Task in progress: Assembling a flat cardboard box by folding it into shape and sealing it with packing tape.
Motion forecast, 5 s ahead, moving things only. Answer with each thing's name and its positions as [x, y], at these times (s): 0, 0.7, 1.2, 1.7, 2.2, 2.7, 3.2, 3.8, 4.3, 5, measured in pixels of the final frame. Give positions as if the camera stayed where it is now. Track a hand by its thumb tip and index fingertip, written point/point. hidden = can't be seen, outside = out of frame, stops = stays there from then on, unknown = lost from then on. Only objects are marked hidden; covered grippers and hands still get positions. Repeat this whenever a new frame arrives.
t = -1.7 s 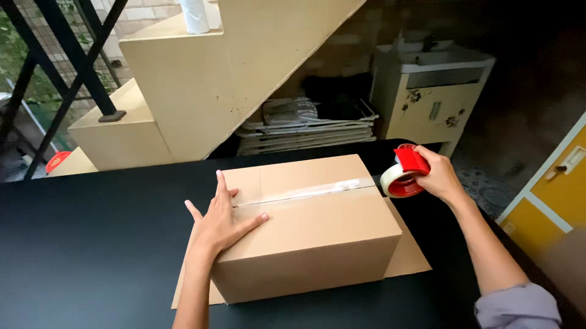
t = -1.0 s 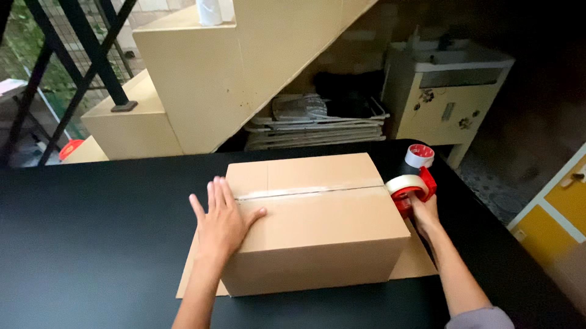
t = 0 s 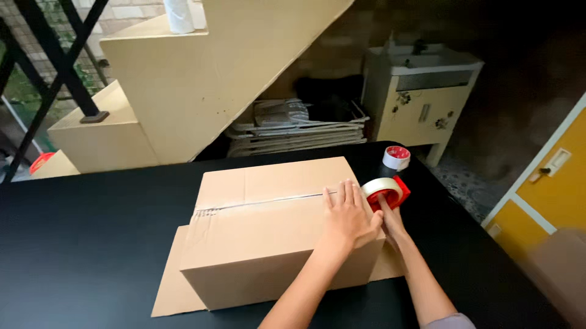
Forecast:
red tape dispenser with clear tape roll: [385, 194] [382, 192] [388, 188] [387, 206] [385, 215] [381, 216] [391, 205] [392, 194] [388, 204] [377, 215]
left hand: [379, 215]/[355, 186] [382, 215]/[357, 186] [382, 215]/[357, 186] [382, 216]/[358, 186] [372, 187]/[358, 180] [364, 188]/[357, 185] [359, 193]/[356, 189] [350, 194]/[355, 190] [351, 193]/[355, 191] [359, 186]/[357, 184]
right hand: [378, 191]/[383, 191] [381, 187]/[382, 202] [386, 183]/[387, 194] [380, 207]/[376, 211] [385, 219]/[387, 227] [388, 223]/[374, 179] [408, 199]/[397, 189] [415, 187]/[399, 175] [404, 204]/[393, 186] [353, 222]/[352, 198]

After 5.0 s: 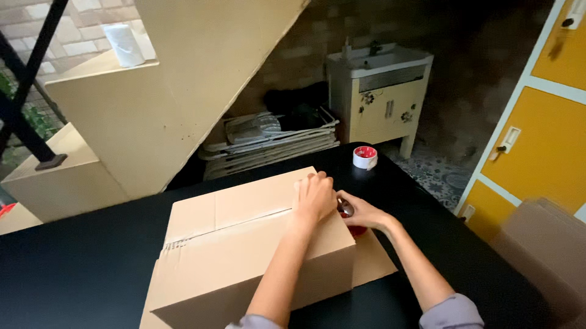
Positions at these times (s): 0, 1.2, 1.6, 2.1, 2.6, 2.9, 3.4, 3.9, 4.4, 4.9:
red tape dispenser with clear tape roll: [352, 218] [353, 210] [352, 210] [352, 209] [352, 208] [353, 208] [351, 206] [415, 210] [421, 219] [421, 219]
left hand: [329, 192]/[328, 190] [345, 196]/[337, 199] [343, 198]/[338, 200] [341, 198]/[338, 197] [336, 196]/[337, 197] [339, 196]/[336, 196] [336, 197]/[334, 194] [340, 194]/[336, 197] [333, 186]/[333, 195] [331, 184]/[333, 196]
right hand: [329, 229]/[326, 204] [342, 207]/[341, 188] [341, 205]/[340, 193] [341, 204]/[340, 191] [341, 206]/[340, 191] [341, 208]/[338, 194] [341, 208]/[340, 193] [371, 205]/[380, 190] [370, 221]/[385, 206] [350, 197]/[349, 202]

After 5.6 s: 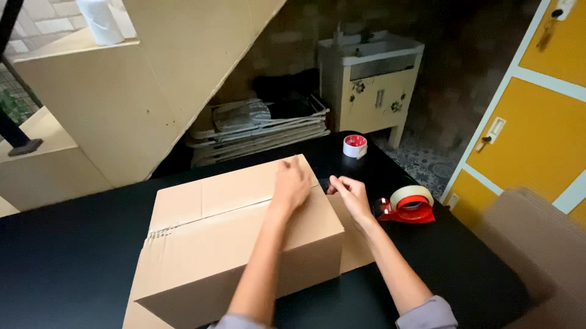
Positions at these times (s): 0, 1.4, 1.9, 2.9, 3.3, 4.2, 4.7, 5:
brown cardboard box: [239, 239] [239, 239] [239, 239] [239, 239] [239, 239] [229, 213] stops
left hand: [301, 176]/[293, 158] [231, 219]/[207, 208] [229, 219]/[204, 207] [254, 181]/[233, 164] [191, 196]/[174, 182] [227, 153]/[218, 160] [236, 185]/[219, 181] [238, 183]/[223, 188]
right hand: [330, 177]/[329, 190] [325, 203]/[321, 184] [321, 189]/[323, 173] [324, 204]/[322, 155] [319, 200]/[313, 156] [262, 263]/[239, 211] [280, 256]/[249, 242] [273, 274]/[253, 253]

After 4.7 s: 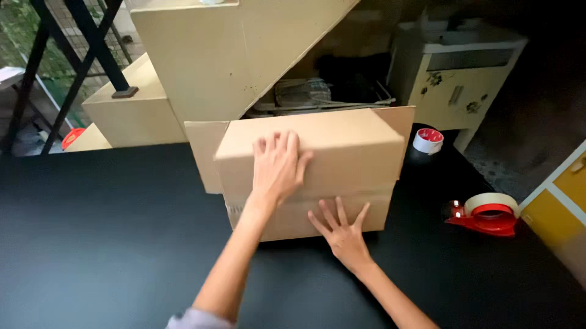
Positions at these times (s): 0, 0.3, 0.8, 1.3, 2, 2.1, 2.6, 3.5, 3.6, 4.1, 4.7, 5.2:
brown cardboard box: [308, 175] [308, 175] [307, 176] [314, 178] [313, 196] [314, 192] [312, 185] [308, 189] [307, 191] [306, 189] [303, 190] [302, 195]
left hand: [312, 154]/[295, 147] [315, 153]/[297, 155] [310, 140]/[293, 125] [311, 166]/[298, 142] [315, 160]/[289, 161] [317, 173]/[296, 169] [314, 176]/[299, 146] [306, 260]/[312, 255] [313, 277]/[313, 254] [273, 157]/[275, 117] [273, 162]/[272, 132] [275, 164]/[273, 136]
right hand: [332, 234]/[309, 213] [323, 249]/[310, 224] [325, 234]/[329, 207] [313, 144]/[321, 117] [314, 207]/[327, 172] [313, 212]/[325, 182] [313, 224]/[321, 193] [328, 210]/[341, 208] [326, 216]/[342, 215] [321, 224]/[341, 216] [327, 224]/[334, 212] [481, 168]/[491, 148]

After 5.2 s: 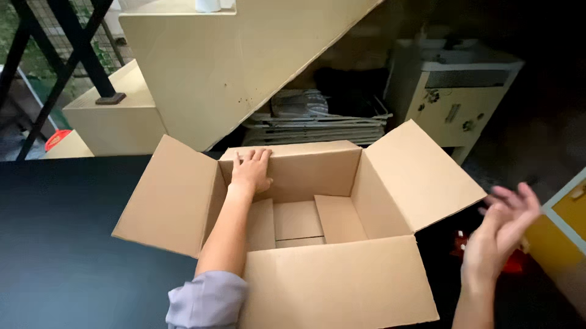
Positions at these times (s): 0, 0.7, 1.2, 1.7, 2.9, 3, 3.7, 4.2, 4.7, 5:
brown cardboard box: [299, 218] [294, 221] [299, 216] [293, 222] [296, 206] [296, 206] [298, 215] [303, 211] stops
left hand: [270, 182]/[270, 152] [270, 186]/[268, 153] [272, 189]/[269, 157] [265, 186]/[265, 154] [148, 211]/[128, 190] [170, 208]/[164, 195] [212, 233]/[222, 213] [186, 250]/[224, 227] [191, 248]/[223, 227] [196, 248]/[222, 229]
right hand: [497, 206]/[509, 185] [384, 219]/[372, 203] [397, 219]/[369, 228] [404, 204]/[382, 210] [394, 220]/[373, 205] [386, 234]/[372, 204] [390, 240]/[379, 211] [394, 239]/[383, 210] stops

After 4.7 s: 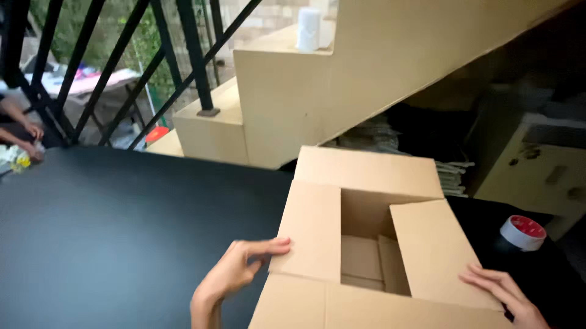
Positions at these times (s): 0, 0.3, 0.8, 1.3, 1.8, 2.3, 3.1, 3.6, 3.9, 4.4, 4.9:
brown cardboard box: [370, 249] [369, 252] [377, 250] [381, 258] [375, 256] [373, 261] [372, 270] [374, 274] [375, 270] [380, 276] [380, 276]
left hand: [256, 262]/[289, 250] [261, 264]/[289, 253] [282, 264]/[289, 239] [287, 253]/[277, 225] [379, 307]/[366, 254] [391, 321]/[380, 263] [390, 318]/[377, 262] [369, 262]/[355, 225] [359, 252]/[354, 227] [367, 264]/[359, 233] [369, 269]/[362, 237]
right hand: [477, 321]/[464, 276] [479, 316]/[466, 275] [491, 298]/[474, 277] [473, 289]/[500, 260] [435, 291]/[434, 261] [412, 244]/[420, 220] [471, 201]/[462, 191] [396, 273]/[407, 242] [397, 272]/[410, 241] [406, 271]/[425, 244] [468, 281]/[462, 250]

